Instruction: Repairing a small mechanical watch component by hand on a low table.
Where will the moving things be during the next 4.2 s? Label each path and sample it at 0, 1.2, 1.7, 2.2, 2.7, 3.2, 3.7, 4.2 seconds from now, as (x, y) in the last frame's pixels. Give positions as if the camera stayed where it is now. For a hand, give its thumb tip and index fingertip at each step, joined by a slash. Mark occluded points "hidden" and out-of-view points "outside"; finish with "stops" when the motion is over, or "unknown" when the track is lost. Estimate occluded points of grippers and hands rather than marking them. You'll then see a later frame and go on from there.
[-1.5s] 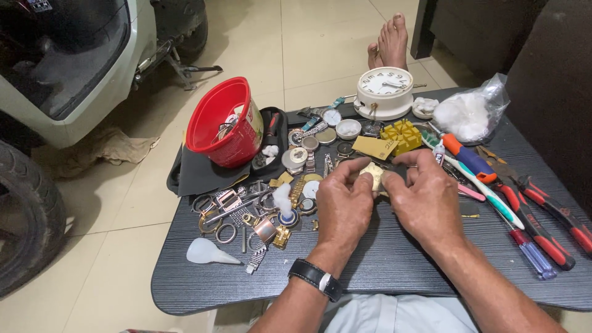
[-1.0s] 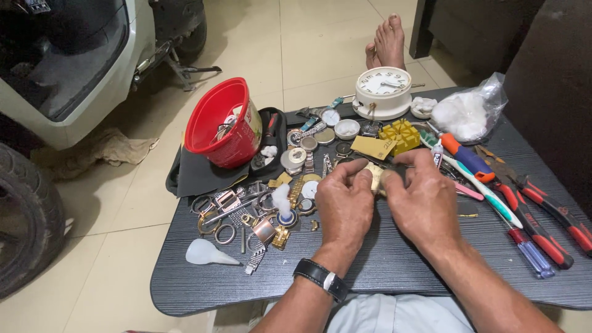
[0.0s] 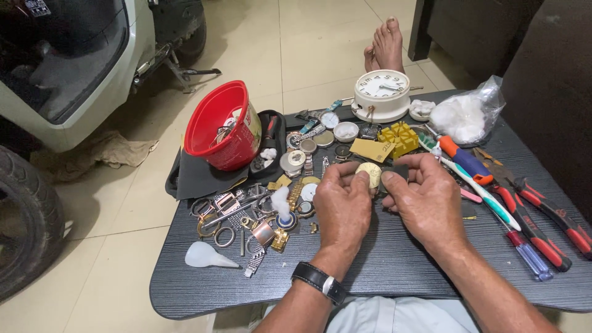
small piece of black sandpaper: (396, 173) (390, 174) stops
right hand: (389, 177)/(397, 164) (387, 182)/(393, 172) (388, 183)/(391, 175) (386, 181)/(392, 176) (385, 183)/(391, 175) (380, 187)/(385, 182) (384, 183)/(390, 177) (383, 182)/(388, 176)

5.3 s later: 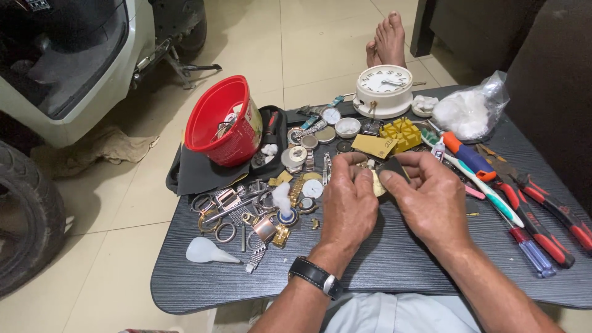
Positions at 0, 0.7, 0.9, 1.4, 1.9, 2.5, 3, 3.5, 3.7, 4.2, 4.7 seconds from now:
left hand: (360, 174)/(361, 156) (365, 176)/(371, 161) (365, 177)/(368, 159) (360, 172)/(362, 156) (363, 172)/(363, 157) (361, 170)/(364, 163) (376, 171)/(369, 162) (360, 176)/(360, 155) (366, 182)/(368, 160) (360, 178)/(358, 156) (364, 178)/(366, 158)
right hand: (384, 177)/(397, 160) (389, 176)/(393, 166) (388, 179)/(391, 168) (387, 183)/(390, 173) (384, 181)/(389, 174) (396, 172)/(402, 167) (394, 172)/(398, 159) (390, 177)/(399, 162) (392, 174)/(400, 160) (389, 180)/(395, 163) (390, 172)/(396, 157)

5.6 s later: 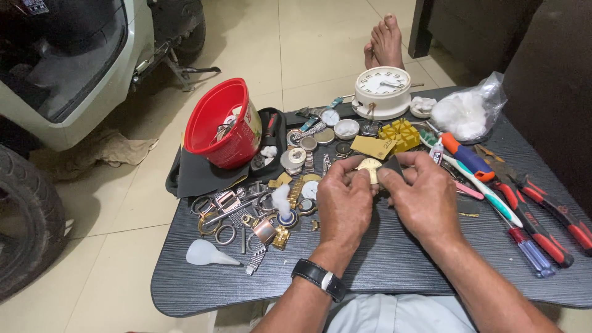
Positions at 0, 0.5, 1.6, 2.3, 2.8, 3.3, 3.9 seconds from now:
left hand: (361, 175)/(360, 160) (361, 173)/(363, 161) (364, 175)/(364, 165) (365, 173)/(367, 169) (365, 174)/(368, 171) (368, 174)/(367, 170) (365, 175)/(368, 166)

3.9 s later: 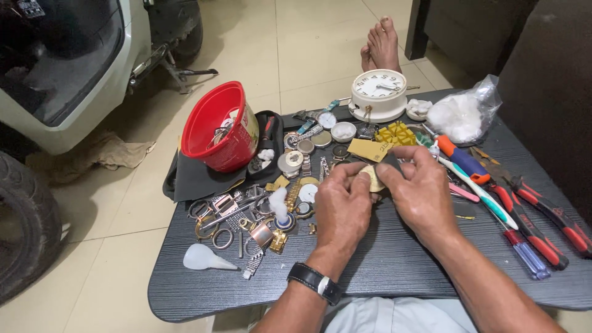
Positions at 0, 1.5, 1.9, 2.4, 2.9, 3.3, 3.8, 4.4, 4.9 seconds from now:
right hand: (387, 171)/(396, 153) (384, 173)/(390, 151) (389, 168)/(396, 150) (384, 174)/(394, 152) (388, 168)/(398, 151) (382, 174)/(394, 156) (388, 162)/(396, 154) (386, 174)/(393, 167) (392, 169)/(401, 155)

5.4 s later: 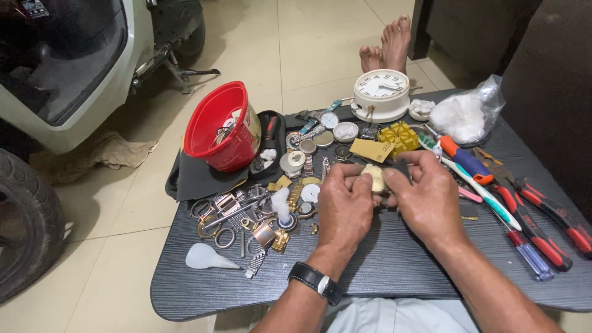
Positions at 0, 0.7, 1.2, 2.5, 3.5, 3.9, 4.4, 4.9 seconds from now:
small piece of black sandpaper: (397, 169) (393, 172) (392, 173) (387, 171) (385, 173) (391, 168) (391, 167) (398, 161)
left hand: (363, 178)/(361, 172) (360, 176)/(360, 167) (358, 175)/(359, 166) (354, 174)/(353, 160) (357, 176)/(357, 163) (363, 176)/(359, 164) (365, 179)/(360, 163) (370, 175)/(363, 169)

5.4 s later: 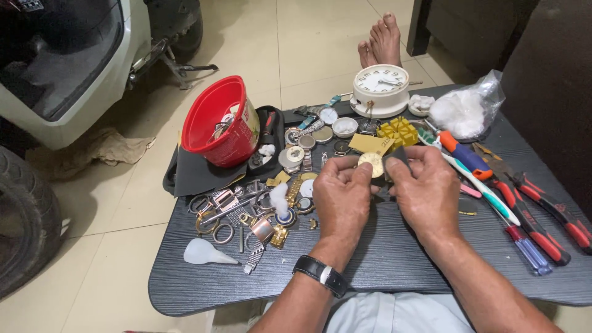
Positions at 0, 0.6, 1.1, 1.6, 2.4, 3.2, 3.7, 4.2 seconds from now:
round gold watch dial: (371, 165) (378, 176) (384, 178) (377, 167) (382, 169) (378, 164) (375, 167) (386, 178)
left hand: (365, 168)/(357, 161) (369, 174)/(370, 165) (375, 177)/(377, 167) (372, 168)/(370, 159) (378, 173)/(374, 169) (366, 166)/(370, 161) (369, 167)/(371, 163) (368, 173)/(375, 169)
right hand: (391, 164)/(400, 155) (389, 165)/(395, 156) (393, 165)/(397, 158) (390, 165)/(398, 156) (396, 169)/(404, 158) (393, 167)/(399, 160) (389, 170)/(395, 167) (391, 163)/(395, 158)

